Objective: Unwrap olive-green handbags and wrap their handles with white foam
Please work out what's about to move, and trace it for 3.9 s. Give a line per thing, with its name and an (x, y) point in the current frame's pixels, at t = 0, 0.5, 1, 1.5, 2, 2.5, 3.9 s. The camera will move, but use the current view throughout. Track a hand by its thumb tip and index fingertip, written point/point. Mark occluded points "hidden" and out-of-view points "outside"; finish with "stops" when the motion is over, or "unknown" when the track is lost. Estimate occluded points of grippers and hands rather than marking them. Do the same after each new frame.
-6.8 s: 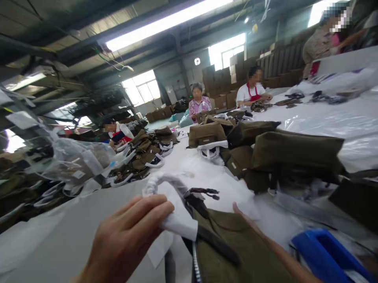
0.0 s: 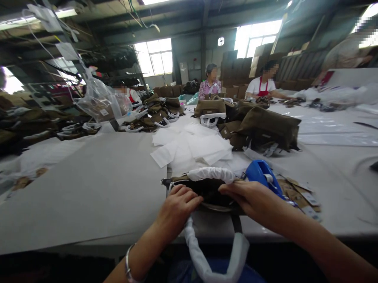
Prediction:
olive-green handbag with white-wrapped handles: (207, 197) (205, 193) (207, 196) (215, 189) (220, 190) (220, 204) (234, 178)
coiled black strap: hidden hidden hidden (193, 173) (196, 171) (216, 168) (240, 131)
left hand: (198, 208)/(206, 200) (201, 214)/(206, 213) (194, 236)/(203, 205) (189, 179)/(186, 167) (189, 172)/(187, 174) (214, 163)/(207, 167) (244, 138)/(234, 136)

